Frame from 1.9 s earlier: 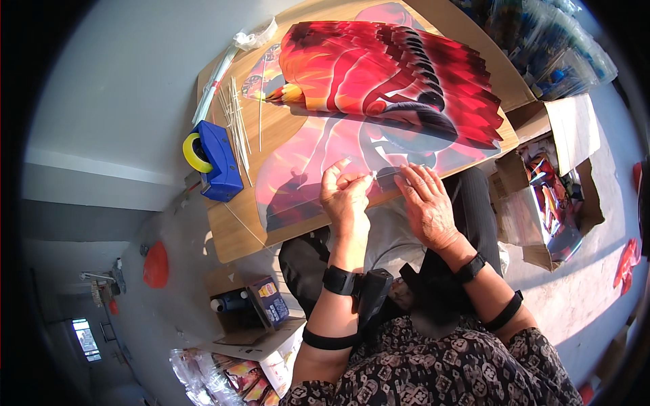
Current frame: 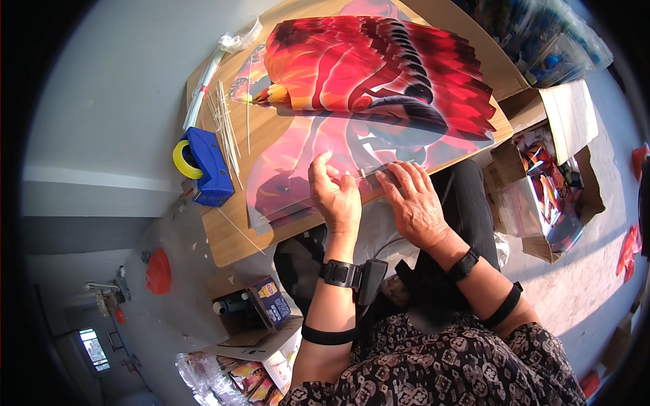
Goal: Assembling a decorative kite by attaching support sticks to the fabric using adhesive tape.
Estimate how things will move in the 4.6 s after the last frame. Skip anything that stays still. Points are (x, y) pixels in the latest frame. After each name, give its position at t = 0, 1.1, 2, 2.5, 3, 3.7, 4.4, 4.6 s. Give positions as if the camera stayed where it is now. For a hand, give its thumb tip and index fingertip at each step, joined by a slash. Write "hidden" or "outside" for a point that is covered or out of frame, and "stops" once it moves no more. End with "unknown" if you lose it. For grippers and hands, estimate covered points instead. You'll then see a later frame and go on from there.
short piece of clear tape: (347, 171) (368, 188) (355, 180) (360, 178) (361, 178) (357, 179) hidden hidden
left hand: (342, 173)/(330, 153) (362, 189)/(366, 189) (348, 178)/(346, 178) (355, 175)/(352, 175) (355, 175)/(351, 175) (349, 179)/(335, 165) (327, 211)/(301, 188) (270, 222)/(258, 213)
right hand: (397, 203)/(378, 176) (373, 188)/(375, 187) (383, 203)/(379, 203) (387, 204)/(383, 192) (380, 208)/(368, 186) (381, 207)/(369, 183) (385, 211)/(372, 166) (371, 201)/(364, 162)

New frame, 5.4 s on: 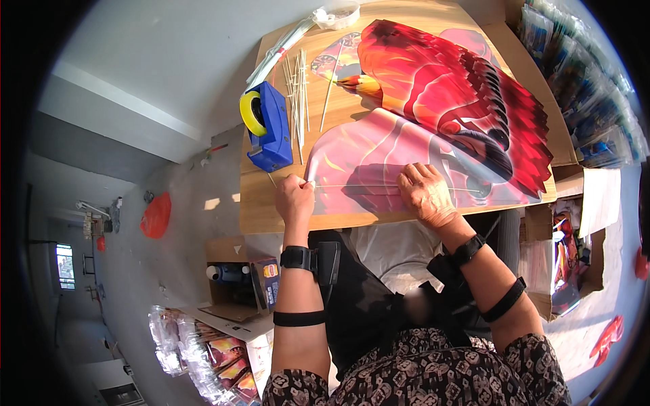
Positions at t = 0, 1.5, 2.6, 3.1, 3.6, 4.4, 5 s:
red bird-print kite sheet: (406, 162) (409, 158) (421, 111) (442, 89) (446, 87) (458, 99) (458, 99)
thin bamboo support stick: hidden hidden hidden hidden (297, 96) (398, 192) (407, 179)
left hand: (311, 185)/(303, 186) (300, 173)/(293, 170) (316, 158)/(309, 149) (301, 130)/(299, 133) (300, 130)/(296, 131) (339, 203)/(341, 199) (338, 199)/(340, 196)
right hand: (404, 191)/(403, 180) (406, 190)/(409, 179) (449, 139)/(454, 142) (470, 106)/(478, 106) (477, 114)/(483, 100) (437, 194)/(441, 183) (439, 195)/(443, 174)

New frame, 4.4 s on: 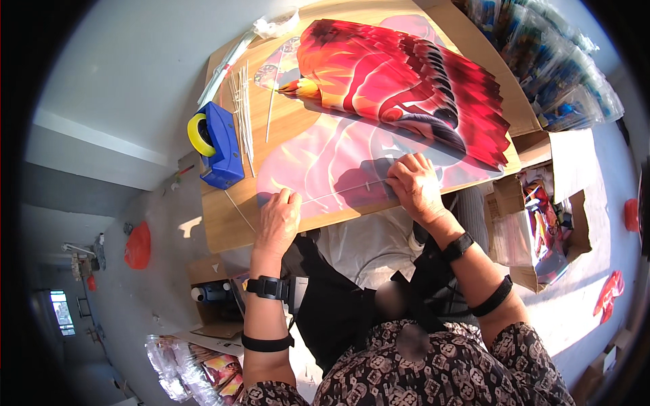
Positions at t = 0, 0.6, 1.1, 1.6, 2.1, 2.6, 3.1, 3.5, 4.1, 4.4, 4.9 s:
thin bamboo support stick: (350, 189) (357, 175) (350, 191) (347, 194) (347, 193) (320, 202) stops
left hand: (295, 208)/(296, 204) (293, 204)/(294, 201) (296, 203)/(297, 201) (291, 205)/(293, 201) (303, 204)/(303, 202) (361, 190)/(358, 188) (369, 186)/(368, 184) (362, 186)/(363, 185) (375, 186)/(373, 183) stops
right hand: (391, 184)/(393, 173) (392, 185)/(393, 163) (380, 219)/(382, 184) (377, 224)/(376, 188) (380, 223)/(375, 189) (389, 216)/(381, 187) (393, 214)/(386, 185) (401, 209)/(393, 180) (399, 209)/(390, 180) (396, 209)/(389, 181) (393, 211)/(388, 185)

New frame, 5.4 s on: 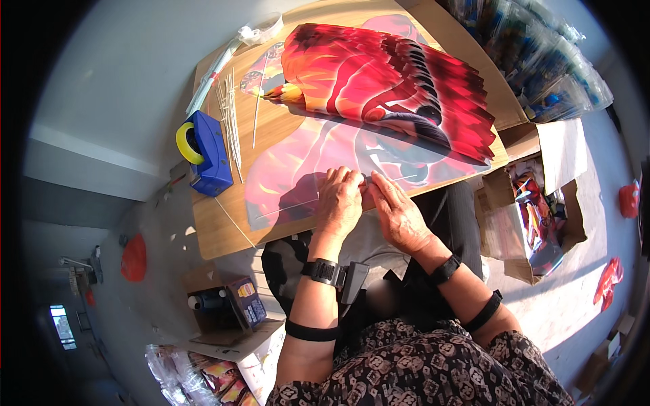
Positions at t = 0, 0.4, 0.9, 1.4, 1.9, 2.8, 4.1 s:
thin bamboo support stick: (310, 202) (318, 197) (335, 195) stops
thin bamboo stick: (236, 223) (236, 223) (236, 223) (241, 221) (257, 252) (247, 253) (219, 218)
left hand: (358, 187)/(360, 183) (364, 183)/(363, 181) (303, 208)/(292, 206) (270, 244)/(271, 252) (251, 271)/(255, 274) (204, 201)/(206, 212) unknown
right hand: (382, 211)/(374, 183) (385, 206)/(376, 183) (388, 208)/(375, 185) (296, 251)/(293, 244) (276, 275)/(281, 283) (268, 275)/(273, 283) (224, 186)/(229, 198)

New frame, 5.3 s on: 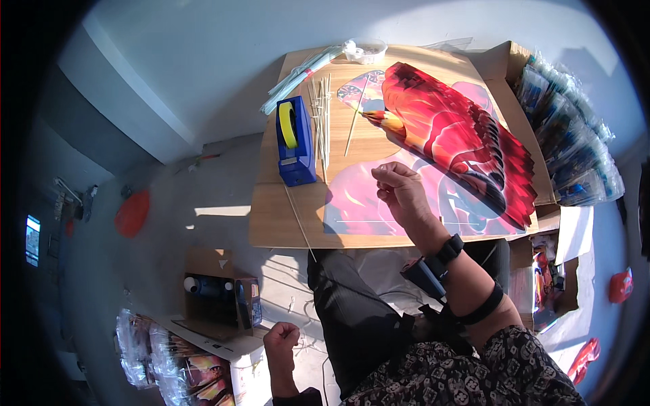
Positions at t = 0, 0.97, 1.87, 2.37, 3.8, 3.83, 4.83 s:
long strip of clear tape: (333, 249) (409, 225) (404, 224) (404, 224) (405, 226) (404, 226) (399, 223)
left hand: (299, 331)/(297, 329) (314, 224)/(314, 222) (318, 217)/(319, 217) (318, 219)/(318, 219) (321, 219)/(320, 218) (322, 219)/(321, 218) (303, 219)/(296, 212)
right hand: (375, 172)/(385, 176) (479, 225)/(482, 228) (475, 223)/(481, 227) (476, 223)/(482, 228) (477, 223)/(483, 228) (477, 223)/(483, 228) (479, 222)/(486, 222)

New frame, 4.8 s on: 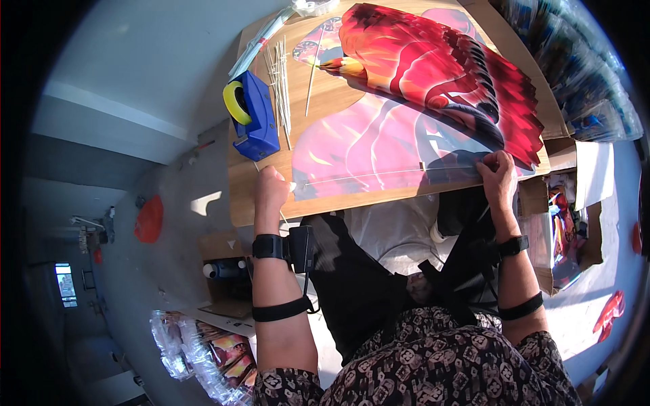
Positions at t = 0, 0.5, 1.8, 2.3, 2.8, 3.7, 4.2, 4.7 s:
short piece of clear tape: hidden hidden hidden hidden (247, 141) (380, 166) (433, 169) (423, 159)
left hand: (288, 186)/(280, 181) (346, 202)/(325, 171) (250, 149)/(251, 153) (236, 137)/(224, 135) (239, 135)/(227, 133) (370, 163)/(355, 156) (416, 162)/(410, 160) (423, 163)/(417, 160)
right hand: (480, 164)/(489, 164) (455, 202)/(471, 159) (418, 190)/(425, 188) (416, 191)/(423, 188) (418, 189)/(424, 187) (443, 203)/(446, 178) (442, 204)/(444, 177) (442, 204)/(440, 175)

